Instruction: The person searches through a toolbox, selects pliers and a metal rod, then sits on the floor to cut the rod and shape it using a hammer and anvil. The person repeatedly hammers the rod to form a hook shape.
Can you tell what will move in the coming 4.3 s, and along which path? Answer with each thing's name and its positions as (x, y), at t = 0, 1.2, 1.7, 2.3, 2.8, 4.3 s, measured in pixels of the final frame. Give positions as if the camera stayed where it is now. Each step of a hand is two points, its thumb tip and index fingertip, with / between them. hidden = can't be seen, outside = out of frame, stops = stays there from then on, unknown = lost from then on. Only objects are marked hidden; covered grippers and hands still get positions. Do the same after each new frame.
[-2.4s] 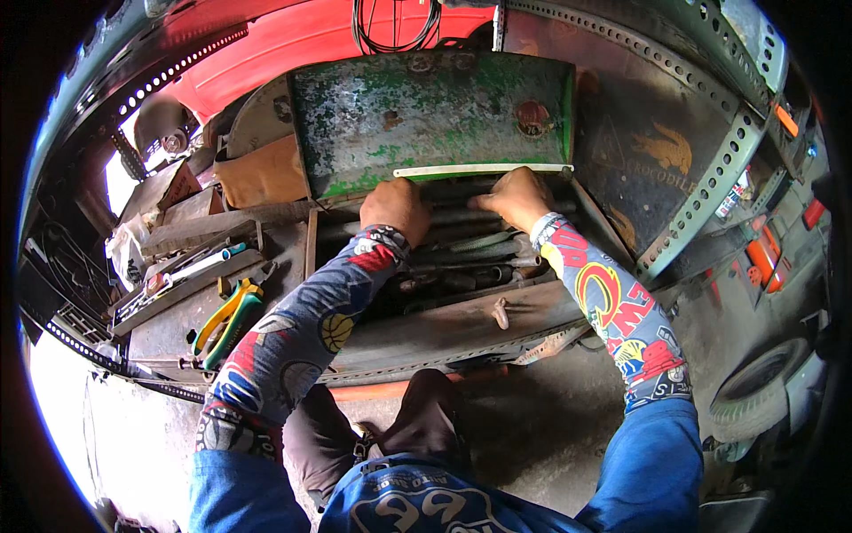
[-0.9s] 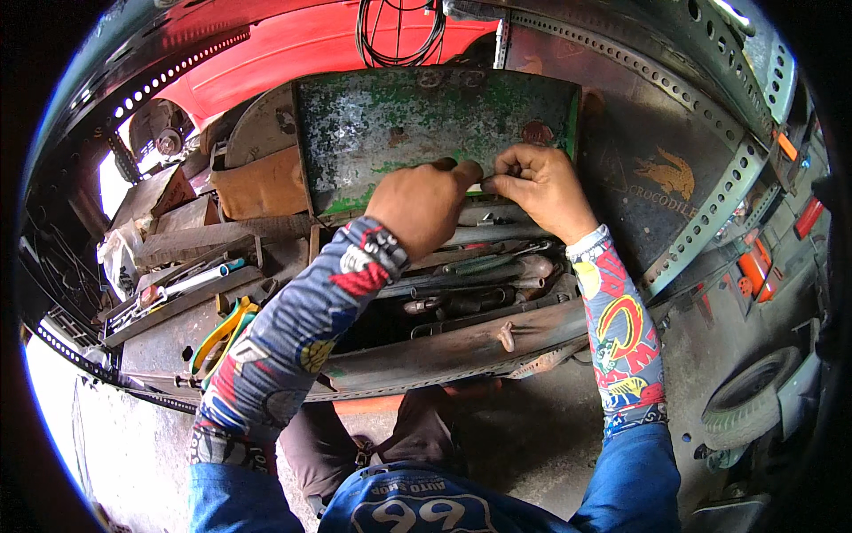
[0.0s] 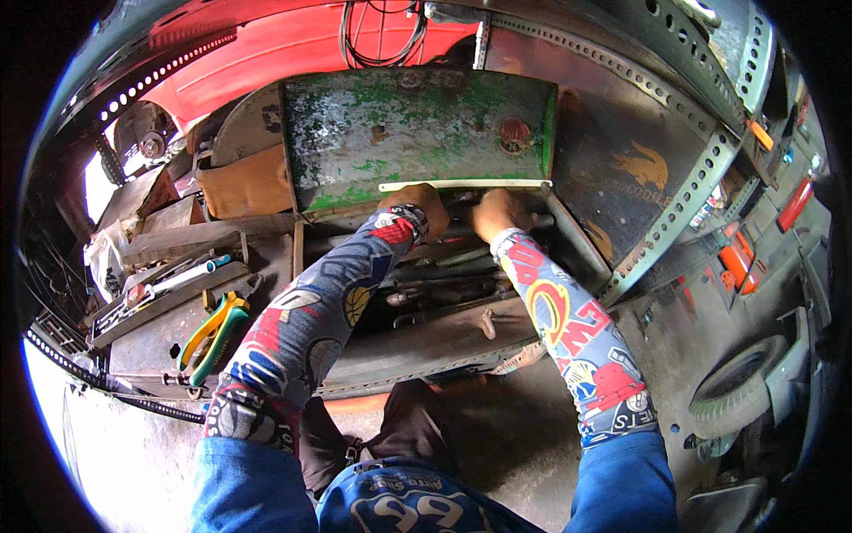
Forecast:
left hand: (431, 224)/(423, 220) (445, 185)/(441, 190) (190, 267)/(192, 256) (195, 267)/(190, 237) (204, 220)/(203, 189) (158, 366)/(157, 359)
right hand: (482, 207)/(490, 202) (444, 187)/(442, 187) (457, 138)/(466, 118) (454, 193)/(447, 179) (357, 192)/(343, 181) (418, 65)/(430, 63)

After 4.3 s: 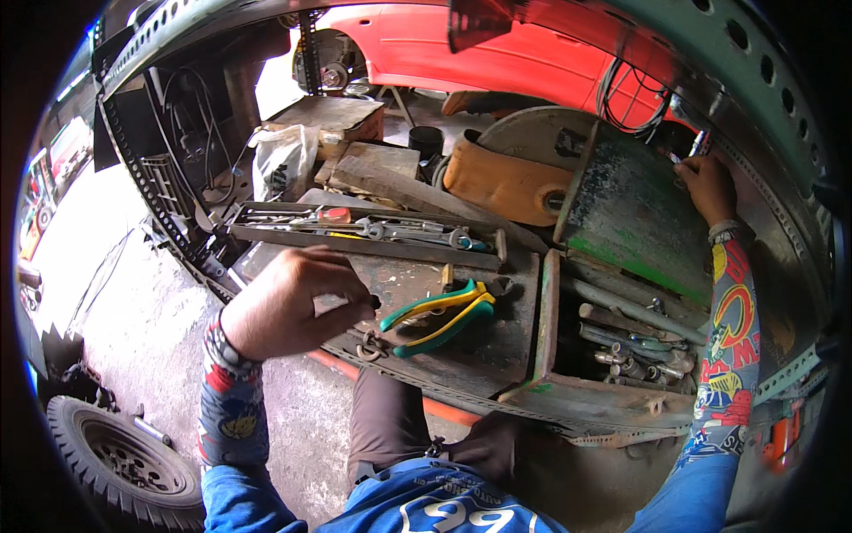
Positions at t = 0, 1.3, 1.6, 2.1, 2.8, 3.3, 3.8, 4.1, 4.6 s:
thin dark pointed metal rod (file): hidden hidden hidden (448, 212) (489, 217) (445, 264) (407, 251) (413, 238) (419, 251)
left hand: (364, 313)/(364, 305) (363, 218)/(364, 222) (363, 222)/(366, 219) (333, 192)/(336, 191) (402, 217)/(423, 207) (343, 202)/(392, 186) (410, 274)/(389, 278) (401, 257)/(399, 256) (426, 261)/(407, 261)
right hand: (678, 164)/(683, 166) (470, 230)/(465, 219) (466, 227)/(455, 222) (485, 213)/(479, 201) (578, 239)/(573, 224) (516, 328)/(515, 317) (642, 255)/(640, 242) (689, 186)/(718, 150) (694, 171)/(691, 165)

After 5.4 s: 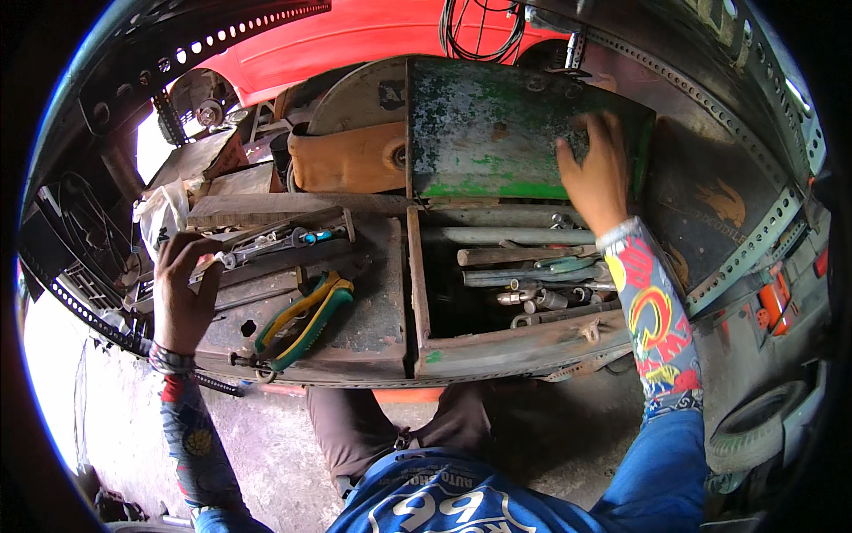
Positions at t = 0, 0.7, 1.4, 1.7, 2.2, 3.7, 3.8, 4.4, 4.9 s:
long metal tool tray with wrenches: (253, 256) (251, 226) (458, 179) (514, 215) (515, 219) hidden hidden hidden hidden
rusty green toolbox with hinged lid: (522, 213) (522, 213) (522, 213) (522, 213) (522, 213) (538, 289) (539, 291) (536, 278) (506, 271)
left hand: (209, 269)/(211, 249) (203, 276)/(187, 236) (501, 215)/(455, 171) (554, 237)/(519, 200) (552, 246)/(523, 208) (298, 314)/(281, 259) (299, 312)/(283, 251) (308, 304)/(300, 249) (141, 319)/(142, 275)
right hand: (560, 147)/(576, 127) (542, 257)/(551, 226) (539, 214)/(547, 154) (582, 223)/(582, 193) (574, 248)/(584, 200) (632, 311)/(636, 294) (629, 317)/(634, 300) (585, 355)/(607, 326) (594, 355)/(601, 250)

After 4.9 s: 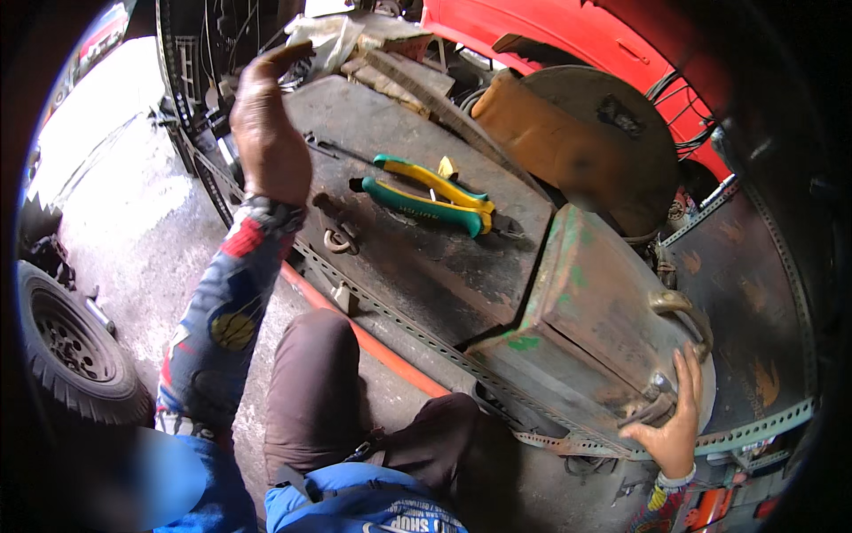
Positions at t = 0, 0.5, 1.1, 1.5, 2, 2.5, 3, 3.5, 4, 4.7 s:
left hand: (266, 78)/(303, 46) (306, 239)/(320, 208) (348, 252)/(354, 238) (360, 252)/(363, 241) (373, 249)/(373, 240) (365, 252)/(363, 242) (342, 271)/(339, 258) (337, 293)/(333, 278) (334, 344)/(328, 326) (347, 145)/(354, 145)
right hand: (618, 435)/(681, 351) (624, 437)/(685, 371) unknown

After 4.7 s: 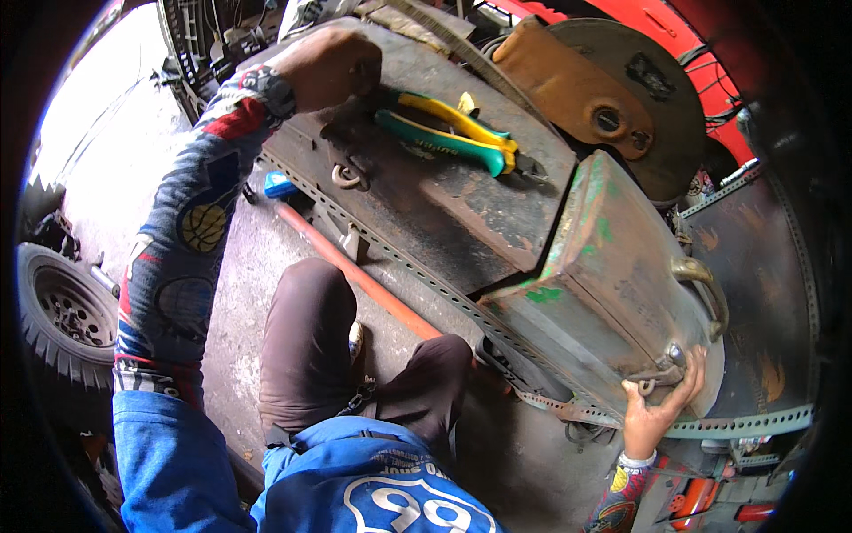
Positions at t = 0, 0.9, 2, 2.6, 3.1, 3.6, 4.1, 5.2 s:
green and yellow cutting pliers: (455, 135) (455, 135) (455, 135) (455, 135) (465, 140) (255, 187) (192, 236) (84, 206)
thin dark pointed metal rod (file): hidden outside (636, 396) (599, 256) (451, 118) (232, 134) (181, 239) (98, 213)
brass padlock: (467, 105) (503, 31) hidden hidden (605, 385) hidden hidden hidden
left hand: (358, 81)/(366, 81) (494, 35)/(492, 35) (612, 398)/(621, 380) (568, 290)/(576, 264) (434, 146)/(435, 109) (238, 183)/(271, 180) (173, 237)/(213, 215) (76, 201)/(87, 214)
right hand: (634, 385)/(690, 353) (613, 402)/(639, 384) (636, 400)/(627, 384) (617, 387)/(618, 376) (609, 400)/(606, 379) (561, 171)/(570, 163) (574, 204)/(584, 197) (87, 143)/(89, 146)

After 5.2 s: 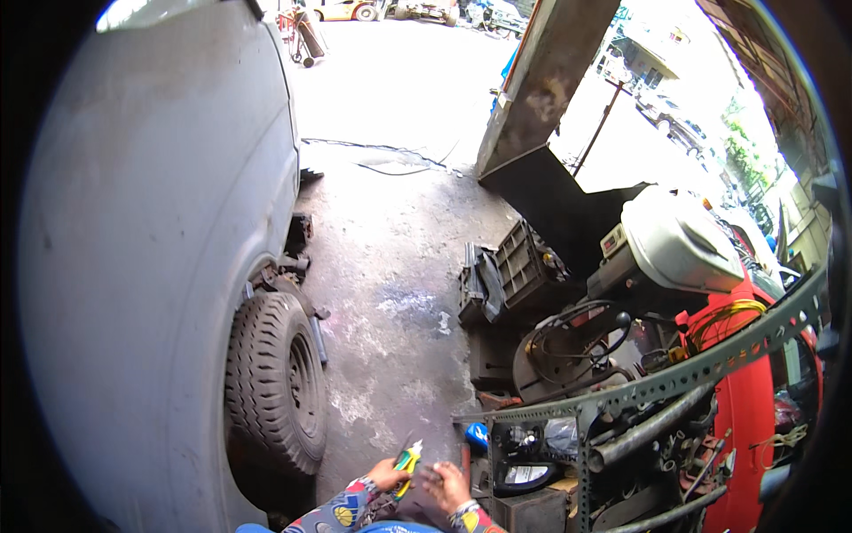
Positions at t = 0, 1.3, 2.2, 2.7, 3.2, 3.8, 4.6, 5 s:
green and yellow cutting pliers: (407, 465) (411, 90) (330, 43) (286, 36) (241, 42) (195, 51) (152, 74) (130, 85)
thin dark pointed metal rod (file): (402, 448) (409, 74) (322, 37) (279, 32) (235, 39) (183, 51) (140, 77) (121, 92)
left hand: (412, 475)/(408, 472) (404, 81)/(405, 82) (324, 39)/(323, 41) (280, 34)/(279, 35) (236, 41)/(235, 42) (186, 51)/(187, 52) (144, 75)/(144, 76) (125, 89)/(125, 90)
right hand: (438, 466)/(437, 466) (407, 82)/(403, 86) (326, 38)/(324, 42) (282, 33)/(281, 37) (237, 40)/(236, 43) (191, 51)/(191, 53) (152, 73)/(151, 76) (130, 83)/(129, 87)

